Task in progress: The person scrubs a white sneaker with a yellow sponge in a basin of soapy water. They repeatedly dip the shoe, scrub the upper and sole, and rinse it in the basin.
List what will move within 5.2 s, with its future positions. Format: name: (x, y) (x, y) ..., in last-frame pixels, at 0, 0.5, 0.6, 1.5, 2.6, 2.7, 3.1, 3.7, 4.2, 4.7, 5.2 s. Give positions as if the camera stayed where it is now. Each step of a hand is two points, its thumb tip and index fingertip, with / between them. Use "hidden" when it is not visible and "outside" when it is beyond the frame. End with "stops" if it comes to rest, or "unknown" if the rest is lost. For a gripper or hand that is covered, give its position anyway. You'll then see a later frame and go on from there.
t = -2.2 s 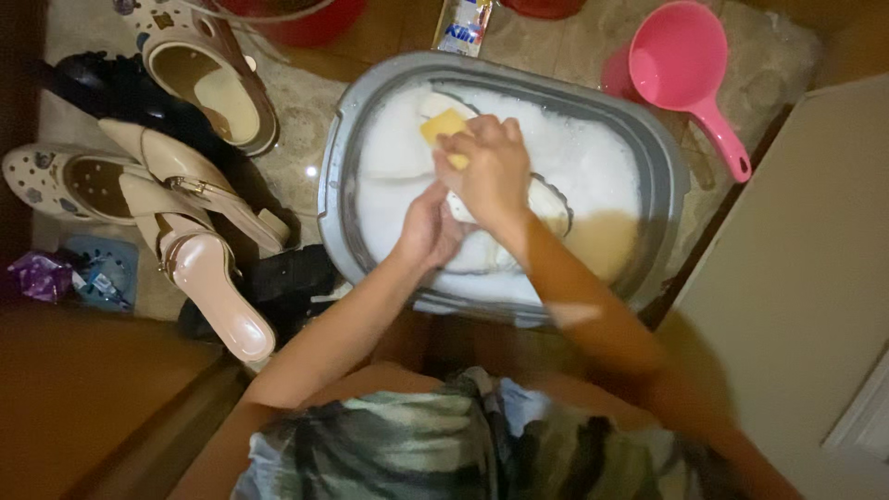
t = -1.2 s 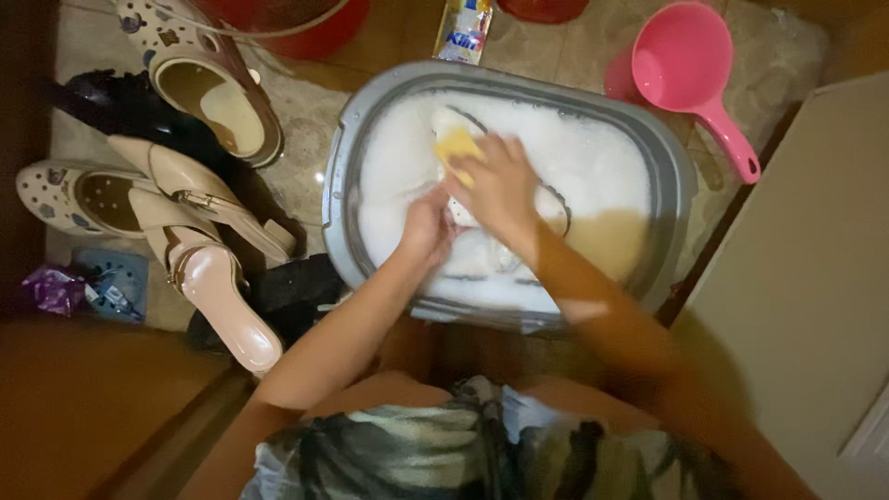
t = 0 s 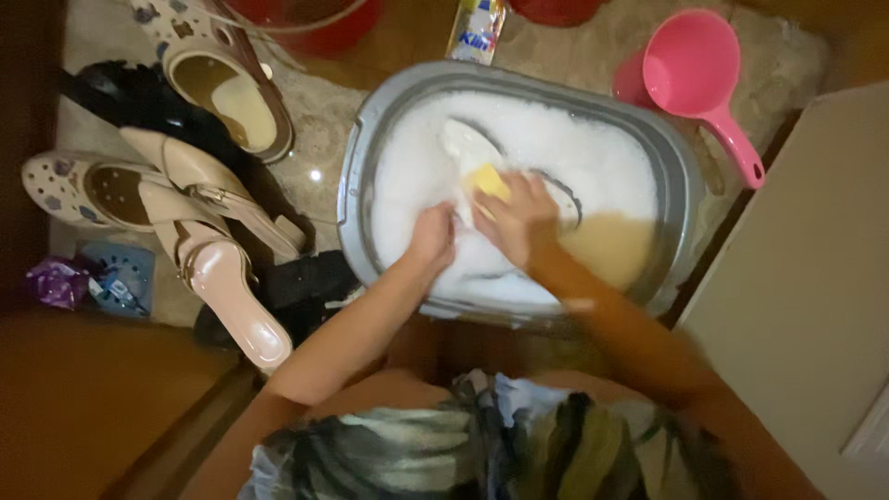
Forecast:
white sneaker: (497, 194) (507, 192) (507, 187) (513, 191) (511, 192) (501, 192) (480, 193) (492, 206) (479, 205) stops
yellow scrub brush: (489, 187) (527, 232) (506, 191) (483, 177) (603, 127) (580, 137) (519, 174) (516, 162) (527, 181) stops
left hand: (456, 202)/(462, 208) (454, 208)/(457, 212) (452, 210)/(455, 214) (451, 210)/(459, 212) (490, 163)/(499, 165) (482, 158)/(499, 163) (448, 148)/(479, 141) (465, 133)/(507, 150) (476, 133)/(508, 157) (495, 148)/(515, 181) (502, 152)/(517, 187)
right hand: (475, 209)/(474, 192) (513, 257)/(516, 239) (488, 215)/(493, 197) (474, 207)/(473, 190) (576, 157)/(602, 125) (562, 171)/(587, 142) (507, 183)/(523, 165) (514, 199)/(516, 179) (545, 195)/(534, 182) (529, 228)/(513, 214) (531, 211)/(517, 195)

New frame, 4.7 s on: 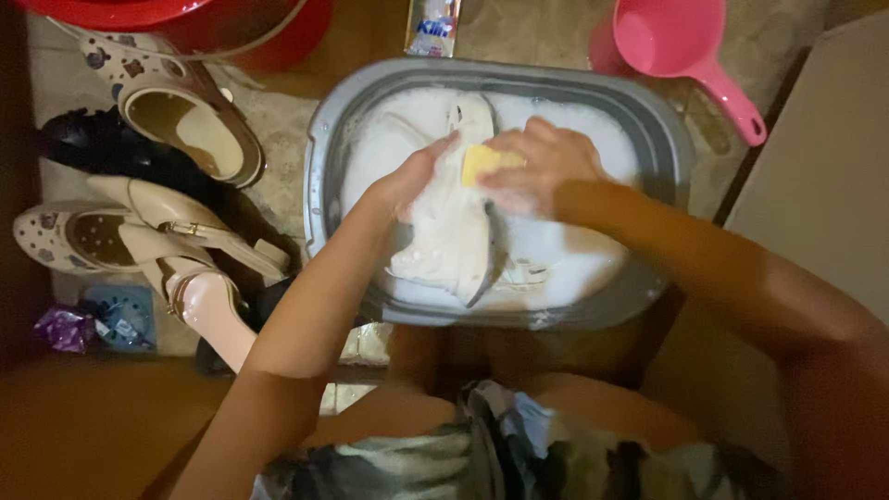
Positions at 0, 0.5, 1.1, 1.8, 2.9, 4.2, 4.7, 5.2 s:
white sneaker: (453, 208) (453, 201) (455, 209) (458, 204) (451, 210) (456, 205) (487, 160) (465, 194)
yellow scrub brush: (488, 165) (484, 172) (468, 213) (469, 215) (461, 247) hidden (578, 137) (518, 136)
left hand: (456, 136)/(485, 167) (466, 138)/(489, 172) (471, 141)/(492, 169) (469, 145)/(487, 169) (476, 150)/(494, 178) (385, 159)/(430, 181) (476, 246)/(467, 215) (486, 237)/(484, 227)
right hand: (499, 216)/(478, 204) (498, 198)/(479, 184) (477, 234)/(471, 223) (479, 225)/(472, 211) (486, 235)/(482, 209) (554, 187)/(559, 174) (588, 131)/(592, 111) (522, 153)/(528, 146)

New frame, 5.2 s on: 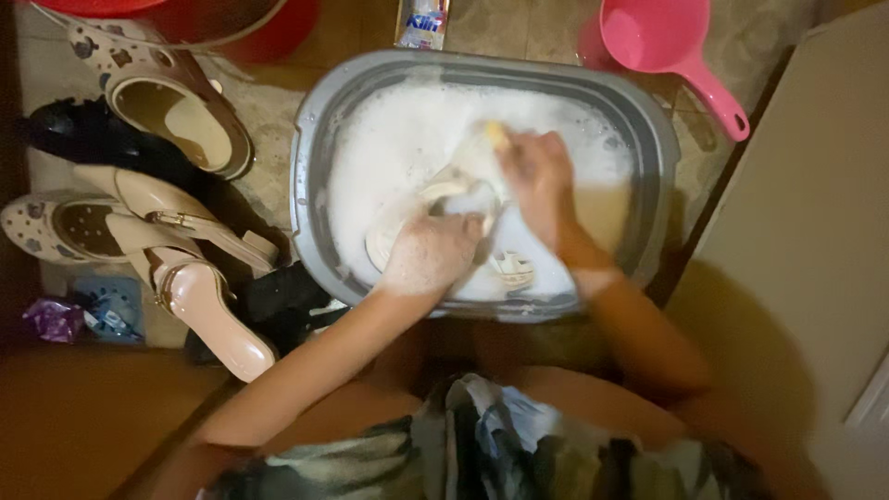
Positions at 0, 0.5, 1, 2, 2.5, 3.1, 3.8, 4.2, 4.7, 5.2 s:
white sneaker: (444, 197) (458, 191) (468, 177) (489, 147) (429, 141) (417, 126) (440, 137) (444, 136) (395, 110) (401, 138)
yellow scrub brush: (499, 139) (513, 139) (532, 134) (582, 120) (594, 152) (556, 155) (512, 159) (476, 176) (470, 169) (533, 212)
left hand: (466, 240)/(464, 230) (465, 231)/(456, 228) (519, 261)/(484, 210) (477, 144)/(480, 160) (395, 109)/(415, 101) (391, 115)/(409, 106) (456, 154)/(466, 149) (446, 156)/(456, 145) (374, 122)/(393, 115) (387, 140)/(401, 129)
right hand: (503, 156)/(509, 149) (527, 146)/(536, 146) (558, 146)/(574, 129) (585, 133)/(581, 125) (622, 135)/(601, 118) (507, 198)/(518, 188) (484, 167)/(507, 161) (456, 182)/(477, 175) (471, 184)/(479, 156) (519, 210)/(523, 195)

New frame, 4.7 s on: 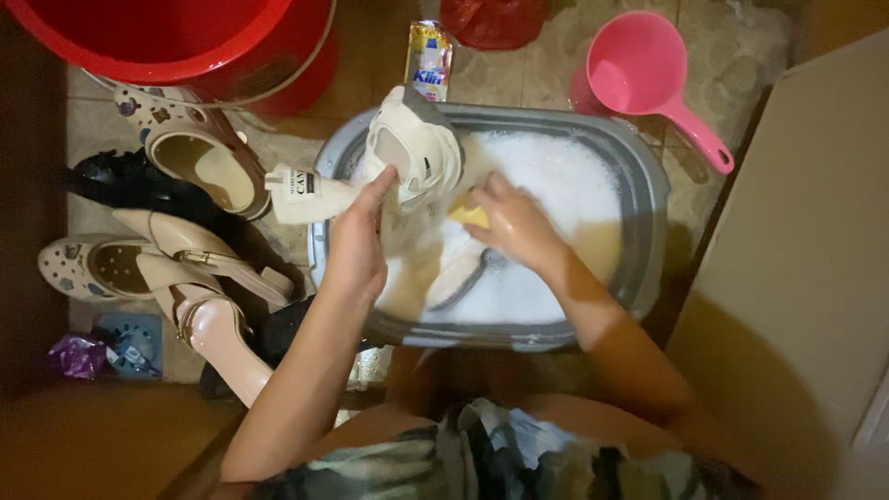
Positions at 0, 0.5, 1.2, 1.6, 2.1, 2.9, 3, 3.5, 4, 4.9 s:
white sneaker: (403, 164) (408, 187) (385, 165) (426, 176) (454, 189) (456, 194) (452, 199) (442, 224) (443, 225) (424, 205)
yellow scrub brush: (471, 212) (531, 251) hidden hidden hidden hidden (452, 233) hidden hidden (518, 151)
left hand: (384, 175)/(401, 168) (395, 189)/(408, 180) (398, 208)/(380, 185) (439, 210)/(427, 207) (461, 210)/(463, 199) (449, 189)/(460, 187) (453, 187)/(464, 185) (465, 202)/(471, 198) (462, 200)/(469, 195) (470, 218)/(469, 198)
right hand: (471, 226)/(478, 201) (518, 249)/(521, 235) (486, 211)/(479, 198) (490, 249)/(487, 249) (539, 212)/(535, 214) (458, 233)/(474, 214) (458, 247)/(473, 228) (509, 242)/(521, 231) (521, 243)/(532, 228) (506, 168)/(529, 147)

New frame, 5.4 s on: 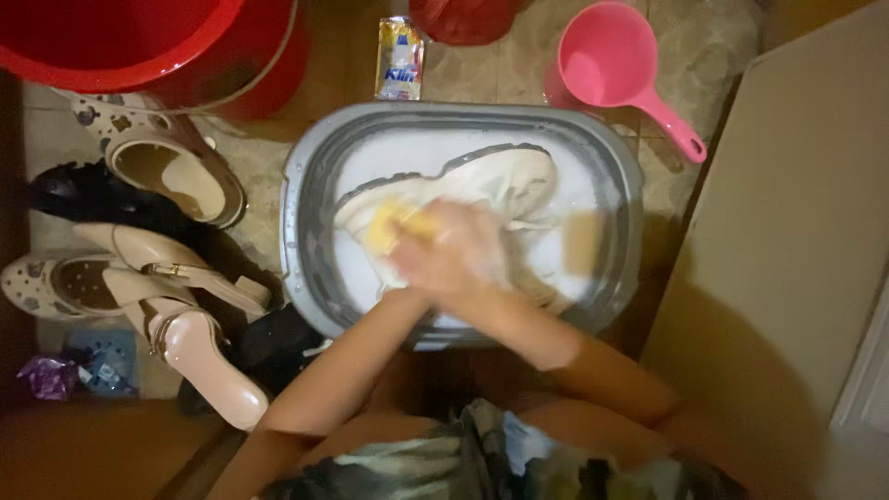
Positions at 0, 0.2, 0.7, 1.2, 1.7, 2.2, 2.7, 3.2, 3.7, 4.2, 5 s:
white sneaker: (451, 206) (417, 223) (421, 203) (426, 189) (441, 163) (453, 163) (453, 176) (469, 212) (454, 209) (456, 174) (478, 155)
yellow scrub brush: (400, 226) (519, 159) (456, 199) (484, 179) (524, 181) (589, 134) (488, 197) (522, 269) (566, 297) (551, 234) (649, 84)
left hand: (479, 244)/(479, 214) (481, 244)/(480, 214) (475, 239)/(476, 210) (459, 223)/(464, 201) (432, 179)/(444, 164) (442, 201)/(451, 185) (437, 217)/(448, 206) (425, 230)/(440, 224) (416, 204)/(422, 208) (409, 189)/(425, 190) (427, 188)/(471, 183)
right hand: (417, 236)/(446, 202) (452, 221)/(467, 193) (494, 170)/(518, 146) (468, 215)/(498, 177) (513, 189)/(530, 163) (566, 152)/(595, 122) (476, 206)/(486, 203) (486, 256)/(525, 243) (510, 243)/(560, 226) (489, 212)/(541, 198) (552, 127)/(626, 101)

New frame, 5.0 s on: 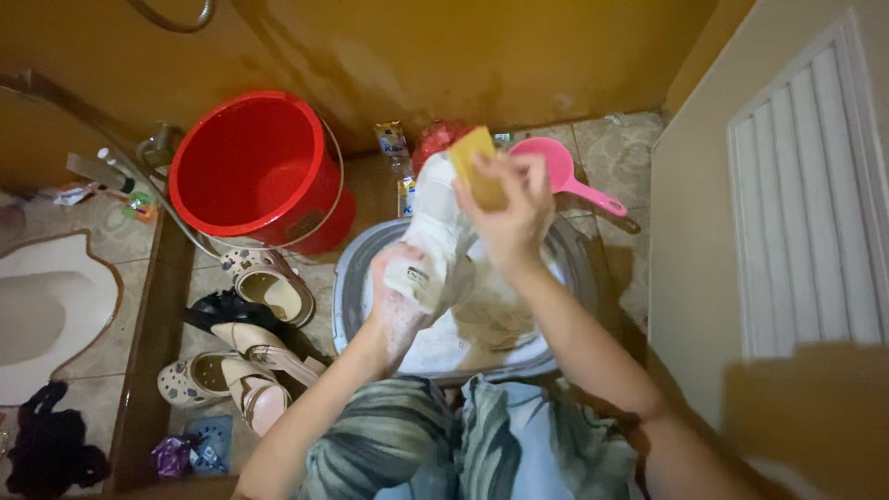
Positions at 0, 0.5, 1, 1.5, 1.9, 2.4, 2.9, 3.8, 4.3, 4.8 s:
white sneaker: (436, 225) (437, 231) (434, 234) (438, 245) (425, 235) (423, 235) (415, 227) (450, 251) (474, 278) (468, 288)
yellow scrub brush: (479, 167) (507, 246) (512, 246) (426, 260) (432, 205) (426, 181) (511, 276) (500, 288) hidden hidden
left hand: (409, 245)/(436, 242) (394, 251)/(432, 238) (387, 247)/(433, 233) (381, 236)/(436, 232) (404, 235)/(424, 235) (362, 232)/(431, 209) (355, 233)/(415, 214) (446, 263)/(450, 256) (475, 285)/(482, 283) (471, 287)/(466, 293)
right hand: (465, 201)/(487, 179) (501, 261)/(514, 243) (506, 240)/(516, 218) (420, 277)/(420, 257) (425, 224)/(431, 207) (418, 202)/(417, 187) (512, 271)/(517, 261) (461, 225)/(471, 211) (497, 275)/(489, 242) (512, 286)/(509, 274)

